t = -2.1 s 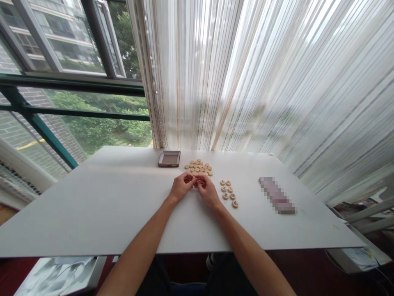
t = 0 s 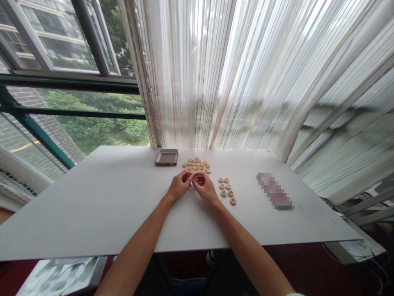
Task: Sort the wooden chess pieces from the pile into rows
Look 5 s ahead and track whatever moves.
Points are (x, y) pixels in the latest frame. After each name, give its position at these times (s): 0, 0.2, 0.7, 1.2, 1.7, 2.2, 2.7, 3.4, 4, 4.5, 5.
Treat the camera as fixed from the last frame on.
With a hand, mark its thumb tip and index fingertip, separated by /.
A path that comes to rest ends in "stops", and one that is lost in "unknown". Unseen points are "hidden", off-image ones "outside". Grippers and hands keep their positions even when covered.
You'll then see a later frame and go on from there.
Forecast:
round wooden chess piece with red character: (193, 178) (193, 178) (195, 177) (194, 179) (193, 177) (192, 178) (198, 173) (222, 202) (223, 202) stops
right hand: (193, 180)/(194, 176) (194, 178)/(196, 176) (198, 177)/(196, 176) (194, 181)/(194, 176) (194, 179)/(194, 176) (193, 179)/(194, 178) (198, 173)/(199, 173) (222, 201)/(223, 203) (226, 212)/(222, 201) stops

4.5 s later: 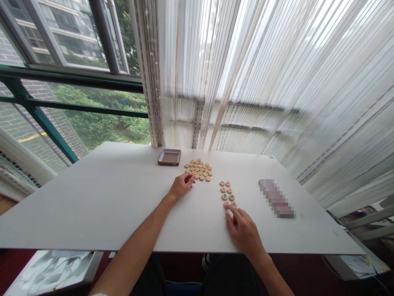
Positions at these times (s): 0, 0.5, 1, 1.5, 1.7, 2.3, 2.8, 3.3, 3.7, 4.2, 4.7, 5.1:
round wooden chess piece with dark character: (208, 178) (208, 178) (208, 178) (209, 178) (209, 178) (207, 179) (202, 174) (197, 177) stops
right hand: (228, 214)/(226, 204) (228, 214)/(225, 204) (223, 198)/(219, 192) (211, 182)/(207, 172) (208, 179)/(208, 174) (207, 176)/(209, 174) (201, 174)/(201, 169) (198, 179)/(197, 176) (200, 179)/(198, 177) (198, 180)/(198, 175) (201, 180)/(199, 175) (201, 178)/(199, 176)

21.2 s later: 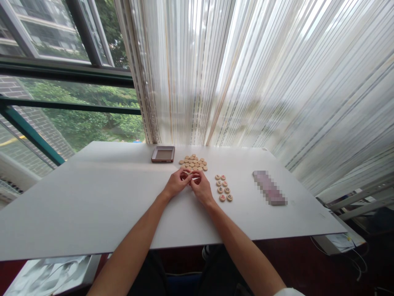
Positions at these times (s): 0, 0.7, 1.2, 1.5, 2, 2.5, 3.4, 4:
round wooden chess piece with dark character: (191, 176) (188, 175) (191, 175) (192, 176) (193, 177) (194, 177) (194, 178) (212, 169)
left hand: (193, 176)/(191, 173) (190, 173)/(191, 172) (191, 175)/(192, 172) (194, 178)/(193, 172) (195, 180)/(195, 176) (195, 180)/(194, 174) (196, 182)/(195, 178) (214, 173)/(211, 168)
right hand: (191, 179)/(191, 174) (190, 176)/(192, 173) (192, 176)/(192, 172) (195, 175)/(193, 173) (194, 173)/(195, 176) (196, 173)/(194, 174) (230, 159)/(227, 162) (228, 165)/(226, 168)

